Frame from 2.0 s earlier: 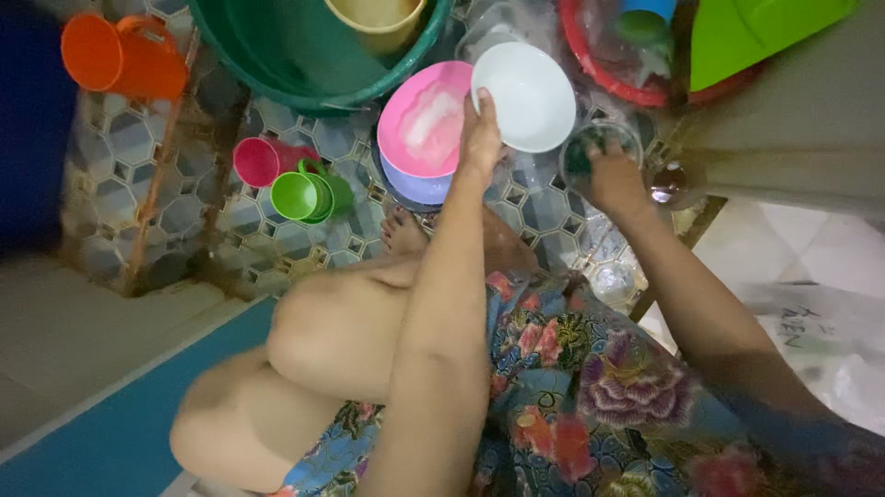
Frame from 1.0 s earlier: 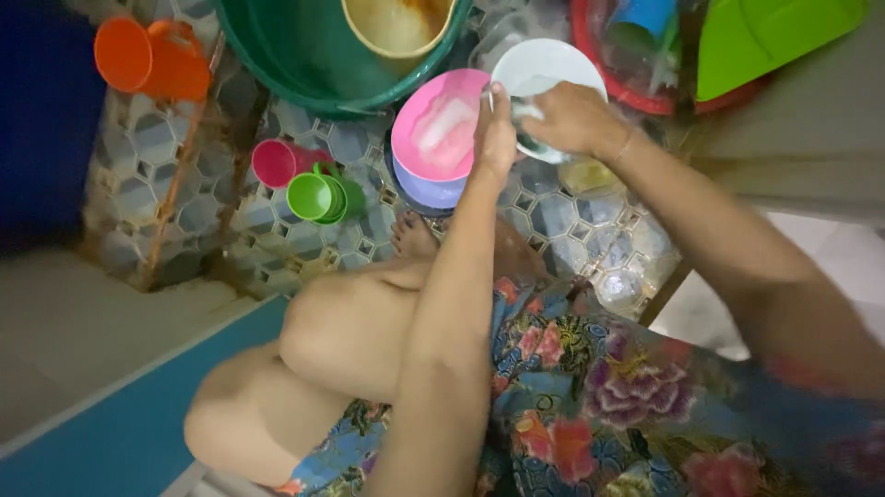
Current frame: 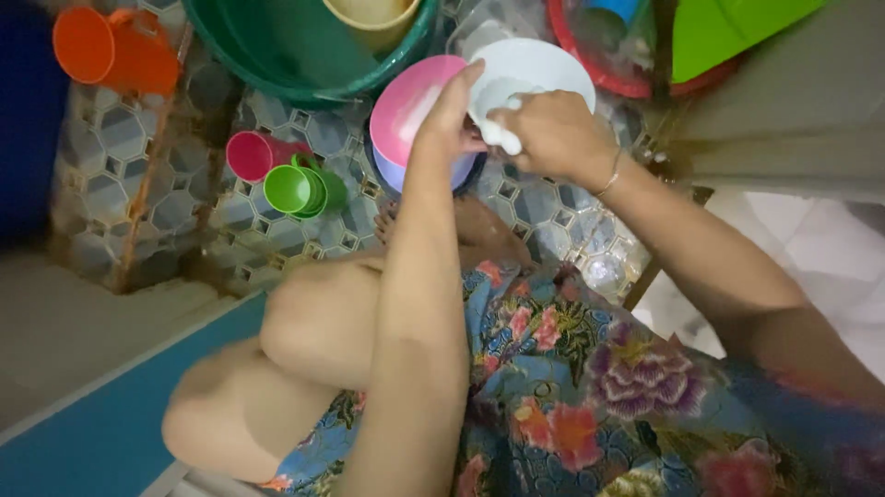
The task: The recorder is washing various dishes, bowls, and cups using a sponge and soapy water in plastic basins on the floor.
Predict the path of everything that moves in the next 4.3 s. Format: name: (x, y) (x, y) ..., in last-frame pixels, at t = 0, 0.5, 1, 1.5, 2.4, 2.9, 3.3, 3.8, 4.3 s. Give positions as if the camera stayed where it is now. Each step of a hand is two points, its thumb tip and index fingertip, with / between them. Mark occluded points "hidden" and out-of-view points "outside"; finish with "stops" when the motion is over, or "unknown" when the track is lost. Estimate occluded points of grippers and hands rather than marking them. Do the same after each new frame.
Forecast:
white bowl: (532, 88) (544, 88) (520, 83) (515, 74) (505, 107) (478, 35) (470, 28) (472, 38) (472, 38)
dark green scouring pad: (503, 110) (527, 83) (545, 82) (569, 81) (561, 106) (482, 72) (463, 66) (561, 46) (670, 23)
shallow pink plate: (418, 110) (418, 110) (418, 110) (418, 110) (418, 110) (405, 128) (404, 139) (409, 157) (409, 157)
tall blue cup: (613, 11) (613, 11) (613, 11) (613, 11) (613, 11) (613, 11) (613, 11) outside outside
left hand: (483, 61)/(498, 87) (500, 54)/(511, 66) (454, 52)/(491, 75) (457, 40)/(475, 40) (441, 77)/(475, 75) (416, 132)/(415, 135) (441, 153)/(432, 152) (500, 103)/(489, 105) (592, 69)/(608, 33)
right hand: (497, 157)/(488, 123) (515, 83)/(516, 47) (511, 121)/(511, 79) (530, 107)/(556, 66) (555, 57)/(528, 61) (477, 89)/(466, 58) (484, 91)/(456, 76) (625, 9)/outside outside

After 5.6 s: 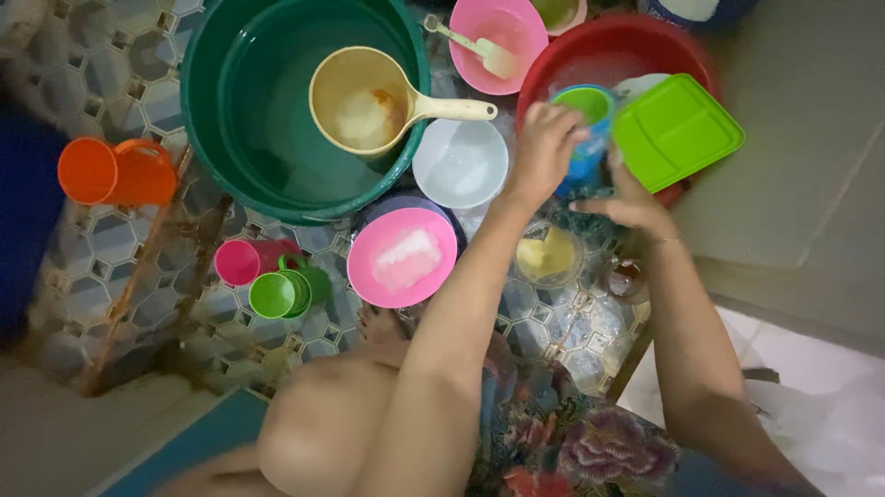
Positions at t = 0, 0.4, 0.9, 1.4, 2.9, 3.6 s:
dark green scouring pad: (584, 214) (577, 217) (667, 87) (641, 150) (582, 154) (547, 132)
tall blue cup: (584, 135) (614, 127) (704, 23) (664, 65) (575, 130) (575, 130)
lime green tumbler: (582, 106) (625, 104) hidden hidden outside (666, 54)
left hand: (583, 132)/(580, 126) (620, 129)/(624, 107) (600, 114)/(590, 69) (585, 103)/(582, 82) (602, 147)/(569, 129) (624, 109)/(572, 88)
right hand: (574, 207)/(603, 127) (577, 189)/(575, 163) (692, 48)/(672, 56) (632, 121)/(659, 97) outside (651, 98)/(694, 81)

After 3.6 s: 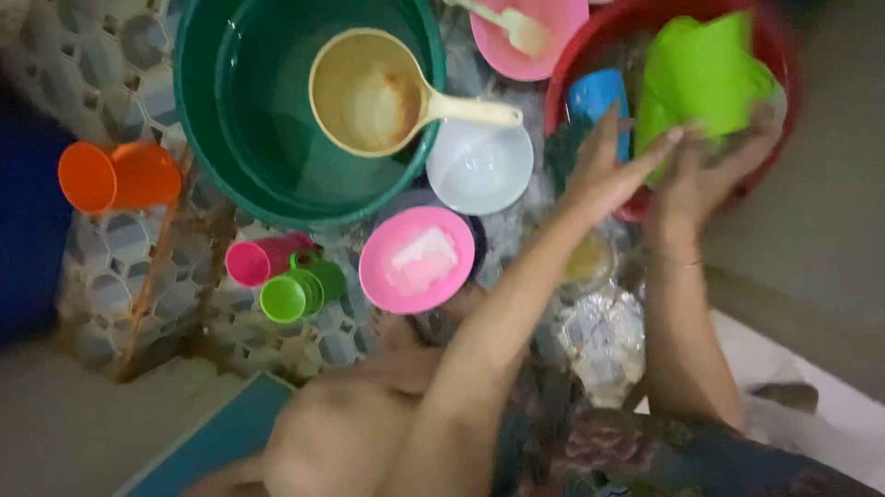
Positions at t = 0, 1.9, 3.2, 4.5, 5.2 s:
dark green scouring pad: (567, 155) hidden (579, 304) (596, 204) (570, 228)
lime green tumbler: (719, 72) (667, 105) (513, 194) (562, 282) (545, 284)
cream water dipper: (368, 92) (716, 58) (280, 235) stops
left hand: (659, 138)/(601, 103) (689, 143)/(676, 73) (511, 181)/(518, 177) (560, 279)/(565, 246) (546, 302)/(541, 256)
right hand: (695, 126)/(749, 107) (659, 52)/(717, 14) (586, 304)/(585, 275) (572, 218)/(602, 183) (532, 241)/(515, 231)

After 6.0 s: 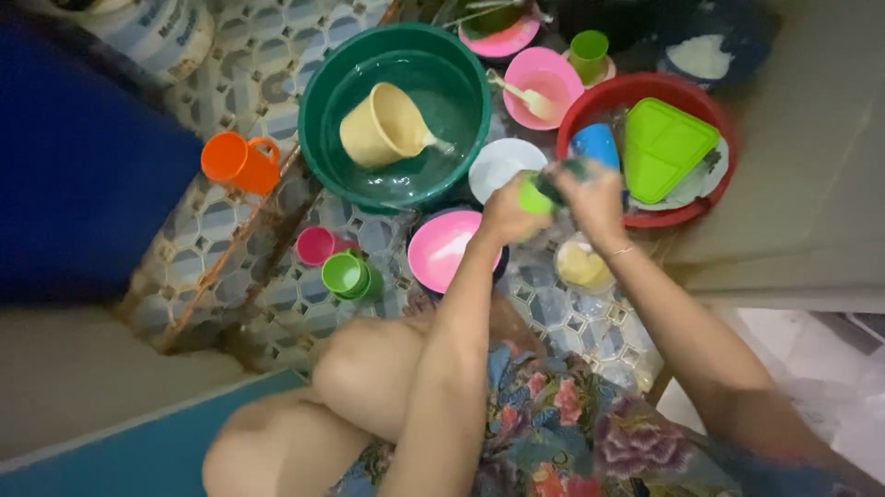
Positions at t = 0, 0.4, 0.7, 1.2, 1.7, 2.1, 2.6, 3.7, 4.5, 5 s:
dark green scouring pad: (564, 179) (574, 166) (553, 160) (577, 174) (612, 135) (597, 159) (577, 190) (380, 231) (545, 137) (654, 153)
lime green tumbler: (535, 195) (544, 203) (546, 217) (550, 193) (568, 184) (568, 208) (545, 213) (282, 217) (296, 238) (296, 238)
lime green divided tray: (665, 148) (665, 148) (665, 148) (665, 148) (665, 148) (665, 148) (665, 148) (665, 148) (665, 148) (623, 120)
left hand: (548, 208)/(535, 180) (527, 163)/(552, 173) (539, 171)/(556, 184) (529, 158)/(552, 160) (584, 194)/(566, 150) (575, 218)/(579, 179) (559, 226)/(556, 177) (281, 223)/(234, 199) (236, 154)/(206, 141) (499, 132)/(498, 123)
right hand: (548, 173)/(550, 178) (550, 167)/(559, 156) (540, 170)/(554, 151) (566, 157)/(573, 147) (600, 126)/(636, 112) (557, 244)/(549, 220) (532, 231)/(546, 214) (361, 226)/(364, 220) (534, 150)/(531, 135) (637, 121)/(628, 122)

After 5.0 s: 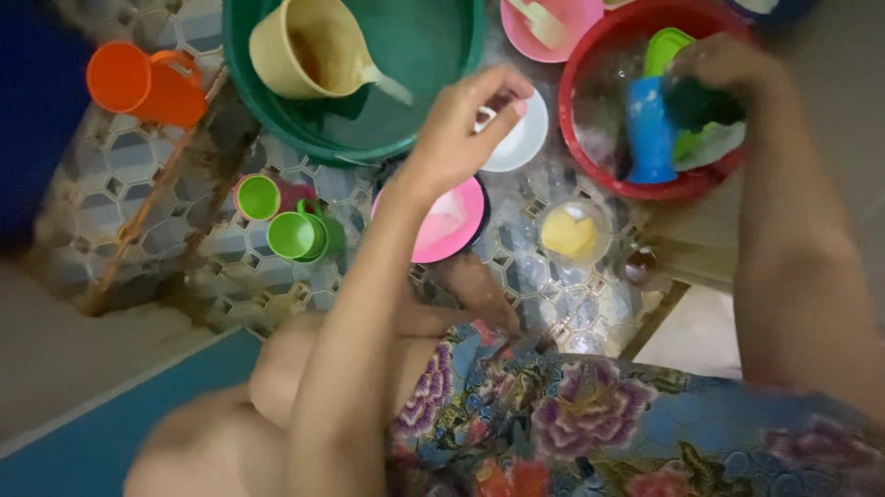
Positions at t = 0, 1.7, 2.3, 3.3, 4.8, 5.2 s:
dark green scouring pad: (700, 105) (577, 84) (580, 239) (634, 182) (577, 229) (658, 156)
tall blue cup: (649, 130) (559, 120) (557, 174) (565, 187) (544, 189) (569, 172)
lime green divided tray: (680, 76) (702, 114) stops
left hand: (526, 109)/(524, 94) (549, 126)/(510, 113) (574, 218)/(550, 137) (575, 225)/(577, 150) (550, 232)/(586, 168) (563, 214)/(579, 138)
right hand: (686, 62)/(673, 62) (550, 68)/(553, 61) (574, 254)/(586, 223) (655, 194)/(652, 165) (553, 206)/(543, 198) (618, 153)/(645, 126)

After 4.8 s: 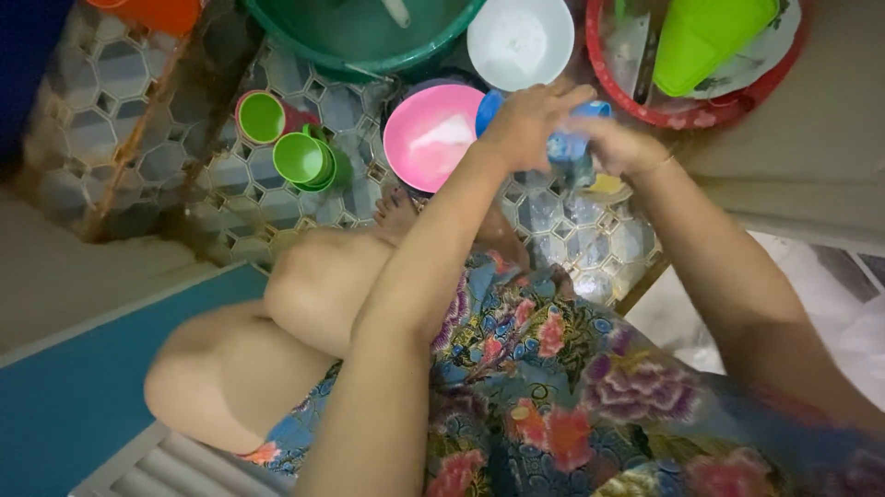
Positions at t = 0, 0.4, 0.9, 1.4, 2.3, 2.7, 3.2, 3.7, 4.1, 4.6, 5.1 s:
dark green scouring pad: (578, 163) (666, 67) (599, 122) (600, 81) (650, 125) (659, 79) (614, 193) (564, 181) (521, 170) (462, 155) (605, 185)
tall blue cup: (545, 121) (571, 96) (582, 33) (604, 37) (577, 82) (596, 111) (567, 147) (299, 106) (161, 183) (242, 197) (242, 197)
left hand: (550, 168)/(591, 93) (563, 143)/(584, 51) (564, 67)/outside (564, 42)/(597, 57) (609, 118)/(621, 127) (599, 156)/(587, 138) (524, 171)/(546, 107) (301, 181)/(257, 63) (139, 172)/(167, 176) (216, 203)/(225, 200) (86, 110)/(40, 94)
right hand: (553, 137)/(543, 130) (626, 64)/(659, 31) (606, 66)/(605, 54) (579, 115)/(596, 99) (574, 169)/(596, 143) (653, 72)/(681, 63) (572, 171)/(573, 150) (287, 170)/(311, 129) (172, 213)/(161, 202) (439, 164)/(441, 133) (680, 95)/(687, 94)

